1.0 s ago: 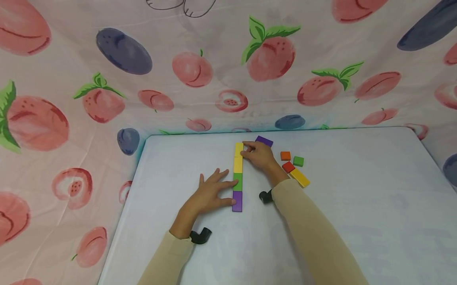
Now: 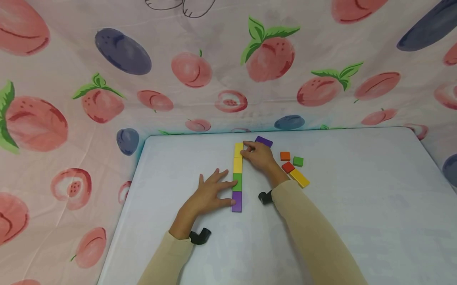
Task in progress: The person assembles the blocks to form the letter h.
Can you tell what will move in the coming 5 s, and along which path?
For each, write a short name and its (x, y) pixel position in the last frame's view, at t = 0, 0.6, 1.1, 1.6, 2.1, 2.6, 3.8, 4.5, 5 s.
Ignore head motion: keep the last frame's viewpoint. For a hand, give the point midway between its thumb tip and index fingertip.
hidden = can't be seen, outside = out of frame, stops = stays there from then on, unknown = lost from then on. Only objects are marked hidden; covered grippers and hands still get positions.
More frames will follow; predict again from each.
right hand: (243, 147) (245, 144) (254, 144) (269, 162) (283, 182) (286, 190) (288, 195) (283, 198) (285, 198)

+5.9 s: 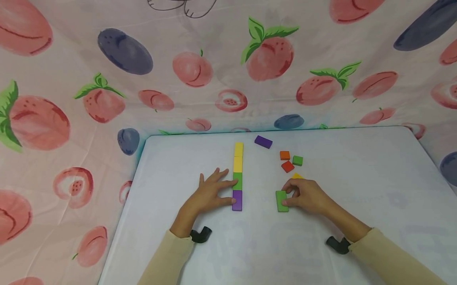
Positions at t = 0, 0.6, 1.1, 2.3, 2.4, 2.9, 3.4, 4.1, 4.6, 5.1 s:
right hand: (283, 197) (282, 197) (282, 197) (281, 200) (281, 200) (282, 199) (289, 185) (301, 180) stops

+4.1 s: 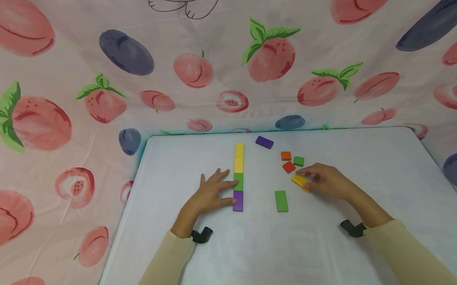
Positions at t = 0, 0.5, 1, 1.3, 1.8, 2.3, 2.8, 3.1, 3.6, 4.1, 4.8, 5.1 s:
golden yellow rectangular block: (301, 182) (300, 183) (304, 183) (304, 183) (297, 181) (290, 179) (284, 177) (282, 178) stops
right hand: (302, 181) (301, 181) (304, 181) (304, 180) (299, 176) (292, 174) (287, 172) (285, 174) (282, 174) stops

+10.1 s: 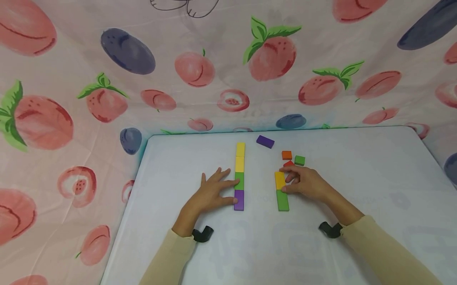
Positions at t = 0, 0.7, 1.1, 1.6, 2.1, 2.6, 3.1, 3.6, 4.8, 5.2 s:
purple rectangular block: (266, 142) (266, 142) (266, 142) (266, 142) (265, 142) (265, 142) (265, 143) (266, 145) (255, 153) (254, 158)
right hand: (282, 180) (282, 150) (276, 144) (275, 141) (274, 142) (273, 144) (274, 145) (273, 146) (262, 153) (261, 157)

